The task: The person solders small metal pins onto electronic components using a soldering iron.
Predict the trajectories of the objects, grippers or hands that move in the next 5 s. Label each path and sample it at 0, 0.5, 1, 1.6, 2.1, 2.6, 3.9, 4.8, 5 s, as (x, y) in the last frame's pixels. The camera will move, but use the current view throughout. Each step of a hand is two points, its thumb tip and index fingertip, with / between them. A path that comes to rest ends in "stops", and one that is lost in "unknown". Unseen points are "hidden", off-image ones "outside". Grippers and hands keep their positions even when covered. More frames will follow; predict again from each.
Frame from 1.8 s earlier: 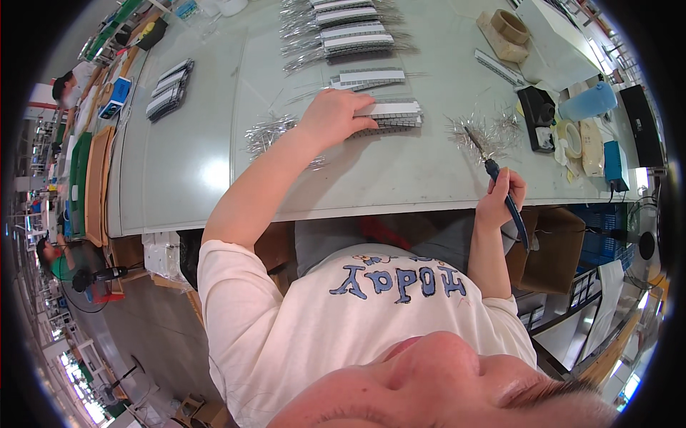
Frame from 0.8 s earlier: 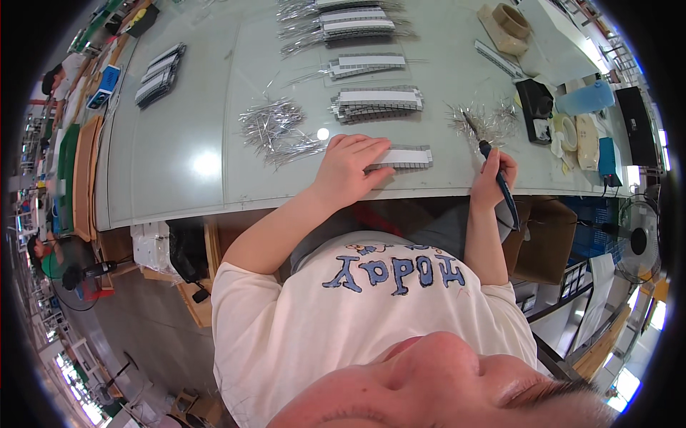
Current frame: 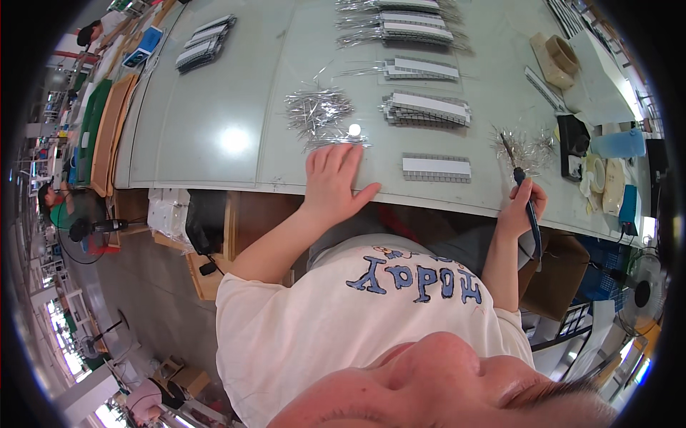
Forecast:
blue soldering iron: (521, 180) (447, 191) (440, 195) (442, 193) (439, 191) (438, 189) (520, 209) (504, 209) (505, 210)
left hand: (377, 187)/(365, 155) (377, 208)/(369, 168) (385, 211)/(386, 171) (379, 203)/(370, 162) (392, 207)/(385, 165) (394, 205)/(390, 165) (447, 212)/(457, 175) (439, 213)/(450, 172) (437, 215)/(450, 176)
right hand: (526, 180)/(528, 184) (442, 192)/(459, 191) (438, 190)/(452, 196) (443, 188)/(452, 194) (441, 188)/(451, 191) (440, 183)/(449, 188) (523, 209)/(531, 212) (506, 203)/(511, 212) (507, 204)/(513, 213)

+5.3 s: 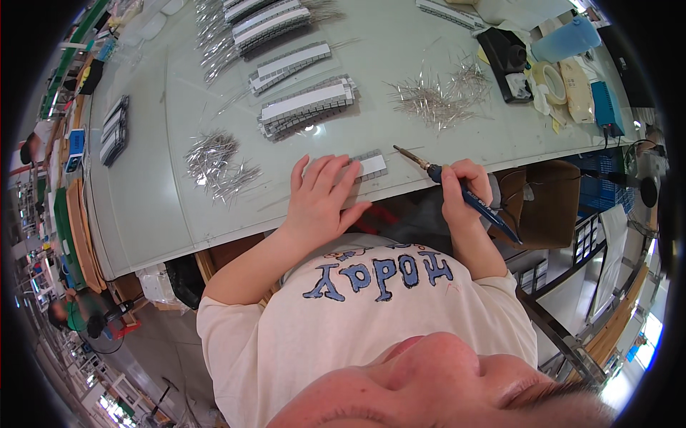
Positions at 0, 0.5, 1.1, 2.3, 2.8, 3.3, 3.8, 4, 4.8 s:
blue soldering iron: (441, 175) (441, 175) (442, 175) (437, 175) (435, 175) (451, 162) (450, 166) (482, 147) (475, 137)
left hand: (362, 205)/(358, 166) (352, 185)/(351, 149) (364, 210)/(362, 170) (366, 210)/(366, 168) (365, 209)/(366, 168) (366, 207)/(366, 166) (365, 206)/(367, 167) (369, 206)/(368, 165) (396, 178)/(387, 140)

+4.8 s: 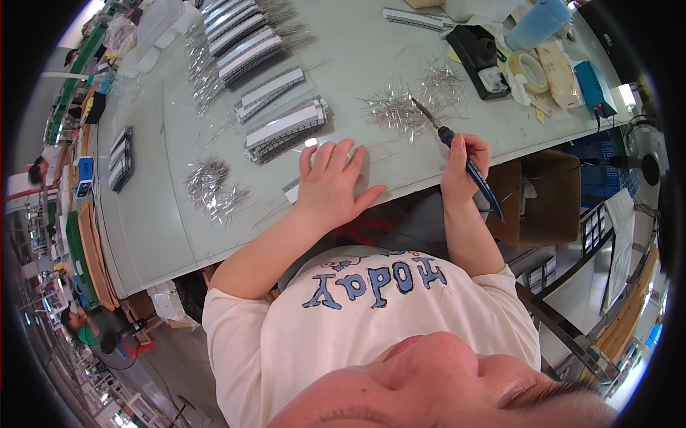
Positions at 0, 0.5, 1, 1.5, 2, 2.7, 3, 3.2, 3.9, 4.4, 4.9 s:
blue soldering iron: (450, 139) (409, 166) (405, 168) (404, 168) (419, 158) (427, 146) (453, 140) (453, 139) (450, 137) (452, 131) (382, 173)
gray and white component strip: (320, 179) (323, 173) (323, 173) (323, 174) (323, 174) (331, 199) (314, 203) (277, 112) (271, 88) stops
gray and white component strip: hidden hidden hidden hidden hidden hidden hidden hidden (288, 121) (324, 185) (326, 185)
left hand: (374, 189)/(361, 153) (350, 207)/(334, 166) unknown
right hand: (459, 138)/(461, 139) (408, 159)/(419, 164) (403, 159)/(415, 164) (404, 159)/(415, 164) (423, 145)/(429, 150) (431, 145)/(441, 143) (459, 140)/(464, 141) (461, 137)/(465, 139) (457, 135)/(460, 135) (463, 129)/(466, 133) (387, 171)/(392, 171)

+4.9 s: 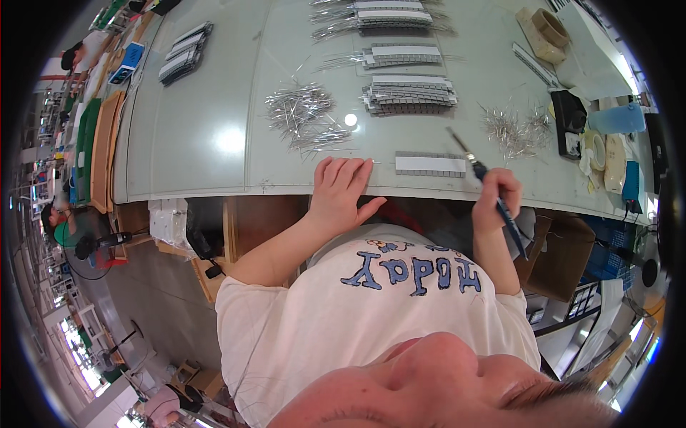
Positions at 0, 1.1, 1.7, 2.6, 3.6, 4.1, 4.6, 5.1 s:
blue soldering iron: (483, 175) (434, 183) (441, 180) (450, 183) (433, 183) (497, 188) (541, 195) (539, 193)
left hand: (378, 200)/(370, 164) (382, 202)/(379, 163) (383, 201)/(381, 163) (382, 200)/(380, 163) (381, 198)/(379, 164) (405, 208)/(412, 176) (441, 208)/(451, 174) (482, 205)/(493, 174)
right hand: (487, 176)/(494, 179) (434, 177)/(446, 183) (446, 172)/(452, 178) (454, 177)/(461, 182) (432, 175)/(442, 181) (504, 182)/(507, 187) (542, 199)/(546, 199) (538, 196)/(542, 195)

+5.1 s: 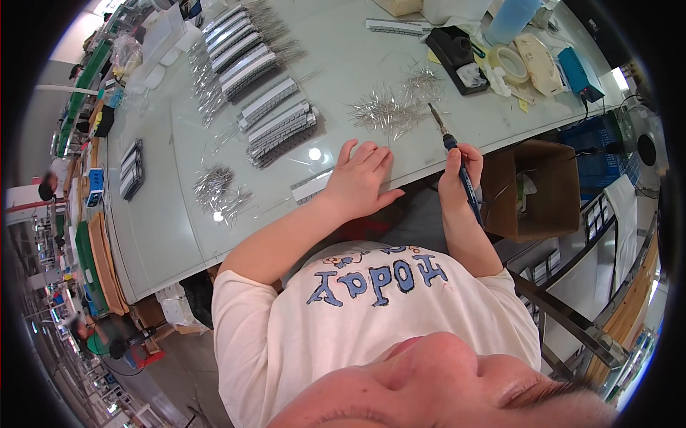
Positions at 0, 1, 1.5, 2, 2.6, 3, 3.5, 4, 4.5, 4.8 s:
blue soldering iron: (452, 147) (406, 181) (404, 182) (402, 184) (398, 185) (471, 169) (503, 203) (502, 200) (499, 199) (491, 197)
left hand: (395, 193)/(389, 158) (354, 213)/(344, 179) unknown
right hand: (452, 151)/(459, 146) (405, 173)/(414, 178) (402, 176)/(412, 180) (402, 177)/(412, 182) (399, 177)/(408, 181) (483, 161)/(481, 166) (511, 191)/(509, 196) (506, 186)/(507, 194) (505, 187)/(505, 192) (498, 186)/(498, 191)

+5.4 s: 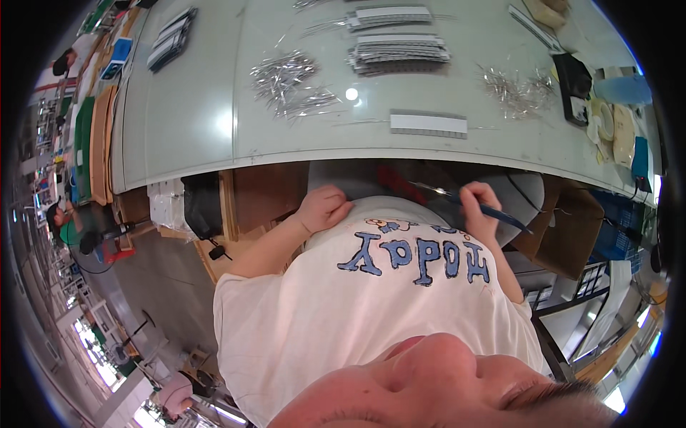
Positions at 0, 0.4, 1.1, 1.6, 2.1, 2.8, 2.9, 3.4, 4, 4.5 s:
blue soldering iron: (460, 200) (402, 173) (394, 170) (394, 170) (396, 168) (526, 198) (540, 176) (550, 112) (522, 131) (497, 145)
gray and white component strip: (429, 124) (429, 124) (429, 124) (429, 124) (429, 124) (425, 126) (429, 134) (422, 146) (375, 108) (372, 103)
left hand: (351, 207)/(346, 208) (331, 202)/(326, 206) unknown
right hand: (463, 190)/(464, 194) (388, 164)/(388, 164) (381, 161)/(380, 162) (383, 163)/(381, 161) (384, 162)/(383, 161) (536, 199)/(534, 198) (549, 183)/(547, 177) (574, 119)/(556, 108) (532, 131)/(526, 123) (502, 146)/(500, 140)

